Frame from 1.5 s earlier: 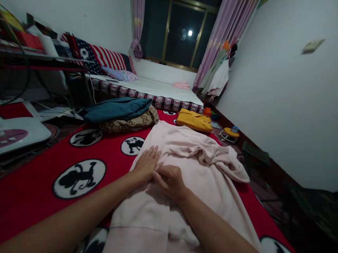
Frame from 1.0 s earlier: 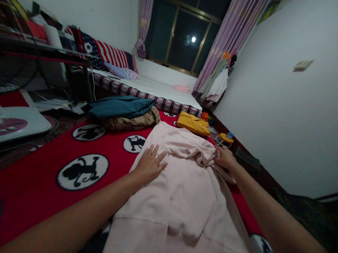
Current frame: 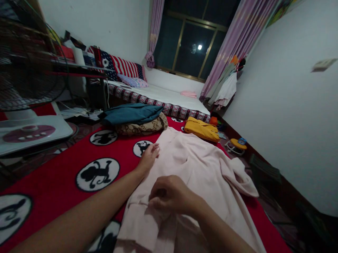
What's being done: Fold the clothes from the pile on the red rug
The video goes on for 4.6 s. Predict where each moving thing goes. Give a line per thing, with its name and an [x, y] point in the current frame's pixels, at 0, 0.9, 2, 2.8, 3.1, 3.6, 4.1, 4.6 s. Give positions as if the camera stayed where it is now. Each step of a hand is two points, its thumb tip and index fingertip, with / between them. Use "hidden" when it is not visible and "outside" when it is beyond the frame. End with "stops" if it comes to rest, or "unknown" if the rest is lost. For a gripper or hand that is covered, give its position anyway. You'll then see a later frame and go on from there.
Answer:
pale pink sweatshirt: [189, 183] [194, 183] [186, 183] [187, 170] [184, 180] [182, 190] [181, 186] hidden
left hand: [159, 148]/[159, 145] [183, 131]/[179, 130] [174, 134]/[170, 124] [172, 138]/[173, 130] [170, 134]/[173, 133] [179, 143]/[177, 135] [166, 176]/[171, 161] unknown
right hand: [147, 207]/[150, 200] [142, 231]/[147, 206] [196, 163]/[190, 157] [175, 185]/[170, 190] [189, 163]/[190, 154] [177, 166]/[176, 155] [185, 163]/[184, 158] [186, 164]/[183, 158]

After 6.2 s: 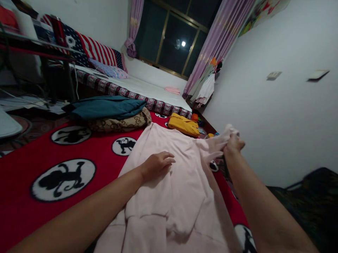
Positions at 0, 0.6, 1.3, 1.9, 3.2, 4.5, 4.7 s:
pale pink sweatshirt: hidden [167, 187] [164, 185] [153, 178] [157, 162] [156, 173] [150, 173]
left hand: [170, 165]/[175, 162] [166, 159]/[171, 152] [161, 131]/[165, 129] [157, 138]/[155, 138] [178, 168]/[183, 166] [158, 142]/[163, 140] [140, 128]/[139, 123]

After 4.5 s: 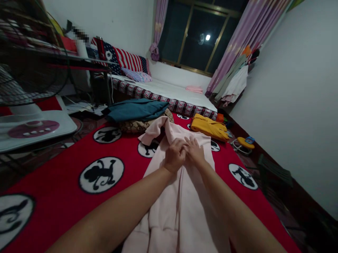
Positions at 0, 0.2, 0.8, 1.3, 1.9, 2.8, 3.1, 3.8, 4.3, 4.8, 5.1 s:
pale pink sweatshirt: [178, 179] [173, 181] [185, 187] [187, 188] [188, 198] [182, 175] [179, 166] [179, 166] [185, 174] [184, 174] [183, 171]
left hand: [182, 147]/[188, 145] [163, 131]/[163, 126] [174, 119]/[178, 120] [181, 182]/[197, 172] [183, 168]/[195, 175] [205, 182]/[205, 171] [204, 184]/[201, 181] [204, 176]/[207, 172] [185, 155]/[183, 146] [182, 153]/[180, 146] [182, 152]/[181, 146]
right hand: [183, 148]/[184, 141] [179, 151]/[180, 144] [204, 145]/[195, 141] [220, 161]/[209, 159] [222, 205]/[211, 185] [211, 148]/[211, 145] [203, 140]/[205, 135] [199, 138]/[201, 134] [185, 146]/[184, 139] [182, 131]/[183, 129] [179, 126]/[178, 128]

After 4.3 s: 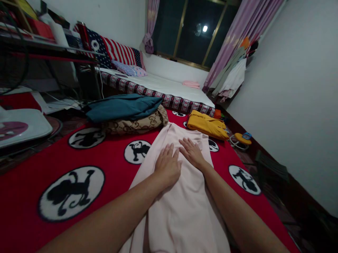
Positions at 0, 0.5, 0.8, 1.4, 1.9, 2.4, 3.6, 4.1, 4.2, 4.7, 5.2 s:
pale pink sweatshirt: [181, 181] [180, 181] [179, 177] [180, 175] [180, 175] [177, 192] [177, 192] [175, 204] [178, 202] [181, 152] [177, 164]
left hand: [181, 160]/[178, 149] [177, 157]/[175, 148] [177, 157]/[176, 149] [177, 157]/[176, 148] [176, 157]/[175, 147] [172, 153]/[171, 144] [116, 242]/outside outside outside [162, 155]/[158, 142] [158, 167]/[157, 156]
right hand: [180, 148]/[179, 140] [177, 131]/[178, 128] [174, 125]/[173, 128] [172, 128]/[170, 128] [171, 124]/[173, 126] [176, 139]/[176, 131] outside/[189, 233] outside outside [207, 172]/[212, 162] [209, 180]/[208, 169]

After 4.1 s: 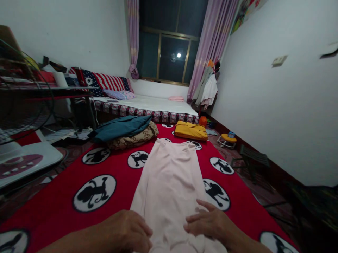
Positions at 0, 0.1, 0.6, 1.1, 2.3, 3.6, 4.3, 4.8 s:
pale pink sweatshirt: [172, 193] [173, 191] [174, 157] [172, 167] [171, 170] [171, 162] [175, 161] [179, 148]
left hand: outside [146, 228]/[155, 224] [157, 157]/[152, 149] [154, 165]/[153, 159] [166, 146]/[164, 143] [173, 189]/[174, 167] [141, 170]/[148, 163] [144, 165]/[146, 157]
right hand: outside/[190, 237] [203, 219]/[194, 207] [192, 163]/[195, 157] [192, 168]/[192, 162] [181, 148]/[183, 145] [169, 177]/[167, 165] [156, 184]/[161, 164] [173, 135]/[174, 137]

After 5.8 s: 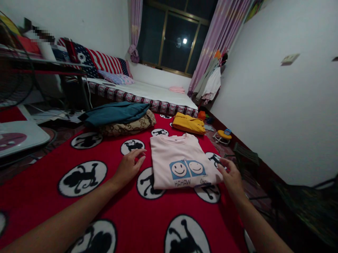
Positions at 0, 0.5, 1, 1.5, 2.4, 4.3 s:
left hand: [145, 156]/[147, 152] [164, 153]/[165, 141] [163, 155]/[159, 141] [168, 168]/[169, 151] [177, 176]/[182, 159] [179, 196]/[185, 168]
right hand: [218, 163]/[219, 158] [194, 151]/[196, 146] [209, 159]/[214, 155] [204, 161]/[204, 163] [195, 159]/[200, 153] unknown

